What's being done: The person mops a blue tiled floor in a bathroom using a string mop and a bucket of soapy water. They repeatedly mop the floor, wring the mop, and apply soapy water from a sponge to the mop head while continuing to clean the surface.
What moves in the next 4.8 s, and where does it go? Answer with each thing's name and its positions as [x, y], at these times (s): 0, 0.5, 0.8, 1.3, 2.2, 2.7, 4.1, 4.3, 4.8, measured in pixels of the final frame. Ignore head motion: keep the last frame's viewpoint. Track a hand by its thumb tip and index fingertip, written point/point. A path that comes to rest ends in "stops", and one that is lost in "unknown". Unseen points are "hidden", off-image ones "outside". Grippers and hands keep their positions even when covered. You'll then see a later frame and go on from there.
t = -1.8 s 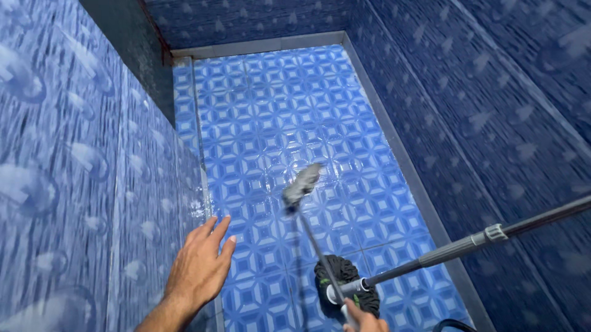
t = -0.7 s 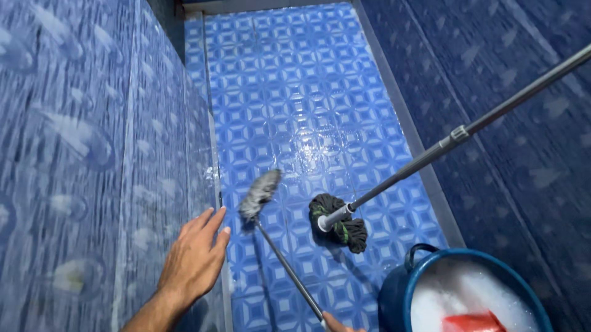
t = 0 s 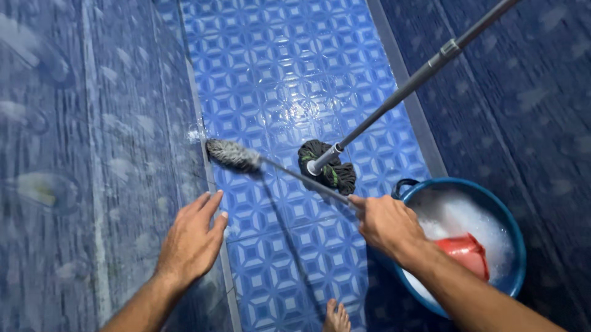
grey fluffy long-handled duster: [277, 167] [301, 151] [300, 156] outside outside outside outside outside outside
left hand: [224, 216]/[217, 192] [226, 229]/[219, 206] [226, 230]/[217, 193] outside outside outside outside outside outside
right hand: [365, 217]/[353, 200] [346, 215]/[348, 200] [355, 213]/[358, 199] outside unknown

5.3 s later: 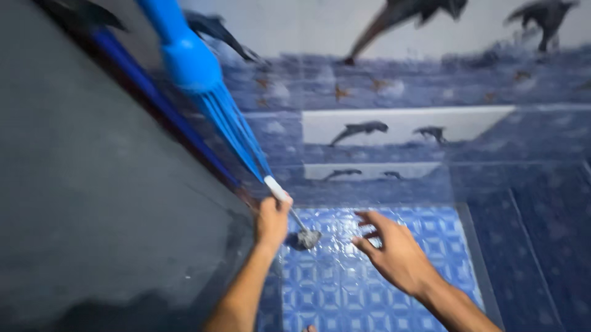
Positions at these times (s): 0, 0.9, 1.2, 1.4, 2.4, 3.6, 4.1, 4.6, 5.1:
grey fluffy long-handled duster: [294, 214] [259, 201] [262, 211] [273, 203] stops
left hand: [289, 199]/[285, 196] [254, 169]/[253, 183] [260, 182]/[257, 197] [293, 201]/[285, 198] outside unknown
right hand: [352, 236]/[354, 209] [322, 234]/[321, 227] [327, 236]/[327, 230] [339, 228]/[338, 215] outside unknown

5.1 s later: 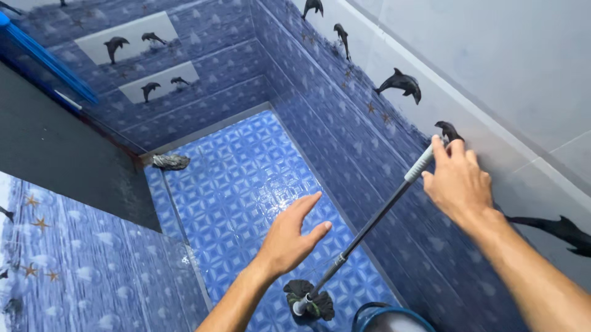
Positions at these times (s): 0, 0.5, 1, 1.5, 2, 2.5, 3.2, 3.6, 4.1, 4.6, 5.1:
dark string mop with metal handle: [371, 224] [354, 240] [299, 271] [277, 280] [264, 278] [265, 292] [263, 289] [263, 289] [256, 298] [270, 302] [275, 304]
left hand: [328, 226]/[318, 193] [333, 232]/[322, 203] [321, 233]/[317, 228] [288, 244]/[290, 240] [276, 235]/[276, 241] [282, 238]/[285, 243] [272, 231]/[276, 232] [273, 232]/[275, 225] [267, 233]/[269, 229] [274, 240]/[280, 237] [281, 241]/[285, 236]
right hand: [424, 177]/[436, 140] [383, 166]/[394, 179] [292, 191]/[304, 213] [254, 200]/[269, 215] [237, 198]/[252, 214] [243, 204]/[259, 220] [226, 203]/[239, 217] [224, 199]/[237, 215] [221, 204]/[234, 223] [237, 228]/[248, 246] [238, 230]/[254, 244]

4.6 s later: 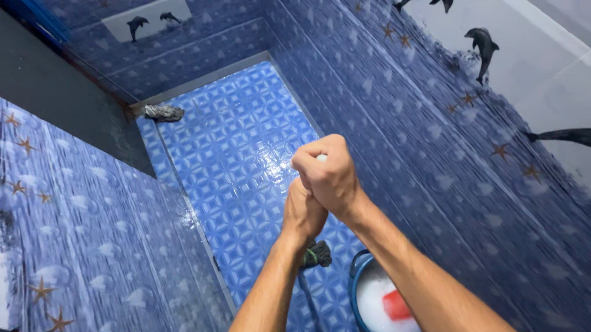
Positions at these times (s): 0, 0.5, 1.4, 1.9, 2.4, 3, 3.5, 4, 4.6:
dark string mop with metal handle: [314, 251] [323, 251] [296, 224] [293, 239] [291, 228] [297, 261] [300, 291] [310, 292] outside
left hand: [329, 179]/[332, 178] [337, 181]/[338, 176] [314, 216]/[313, 200] [316, 254]/[310, 249] [314, 250]/[306, 242] [294, 225]/[311, 199] [327, 198]/[310, 224] [336, 253]/[320, 294] outside
right hand: [298, 160]/[313, 180] [301, 162]/[321, 178] [271, 230]/[289, 246] [260, 248]/[281, 263] [256, 227]/[277, 250] [291, 213]/[298, 235] [284, 225]/[291, 209] [291, 276]/[296, 259] outside

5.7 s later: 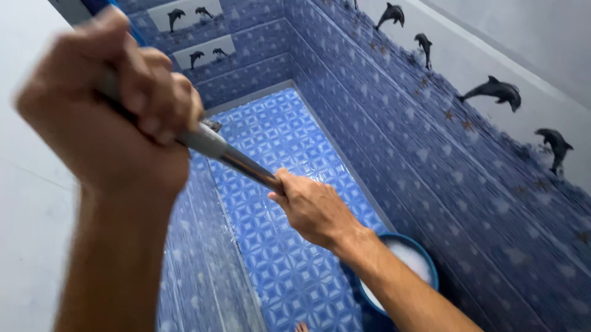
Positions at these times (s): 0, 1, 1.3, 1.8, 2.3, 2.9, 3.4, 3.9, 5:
dark string mop with metal handle: [263, 177] [256, 158] [287, 162] [334, 191] [337, 179] [341, 142] [319, 108] [312, 135] [307, 128]
left hand: [96, 30]/[118, 115] outside [147, 16]/[158, 52] [304, 137]/[302, 161] [314, 125]/[309, 147] [325, 77]/[316, 99] [309, 48]/[298, 66] [308, 94]/[299, 111] [285, 67]/[277, 89]
right hand: [271, 191]/[283, 190] [279, 173]/[287, 174] [303, 181]/[310, 163] [344, 207]/[347, 205] [346, 198]/[350, 196] [344, 164]/[350, 162] [323, 133]/[328, 133] [315, 157]/[317, 155] [310, 162]/[319, 150]

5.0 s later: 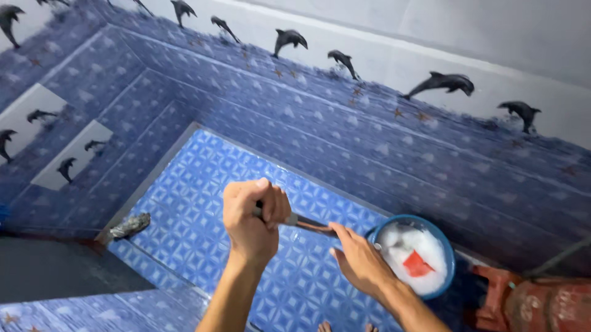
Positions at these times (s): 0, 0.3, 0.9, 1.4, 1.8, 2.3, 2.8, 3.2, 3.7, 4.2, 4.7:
dark string mop with metal handle: [321, 229] [321, 226] [351, 243] [337, 237] [333, 251] [363, 235] [337, 241] [351, 244] [367, 259] [294, 277] [288, 262]
left hand: [259, 182]/[264, 219] [267, 184]/[271, 221] [322, 214]/[326, 251] [217, 213]/[237, 252] [234, 237]/[249, 271] [346, 226]/[340, 229] [259, 198]/[262, 221] [296, 205]/[292, 221] [331, 224]/[347, 252] [130, 260]/[163, 298] outside
right hand: [333, 252]/[331, 225] [327, 241]/[328, 226] [349, 247]/[355, 244] [348, 236]/[343, 232] [347, 251]/[341, 248] [368, 236]/[370, 234] [351, 247]/[338, 239] [363, 250]/[357, 248] [376, 262]/[369, 257] [313, 277]/[305, 274] [226, 296]/[224, 291]

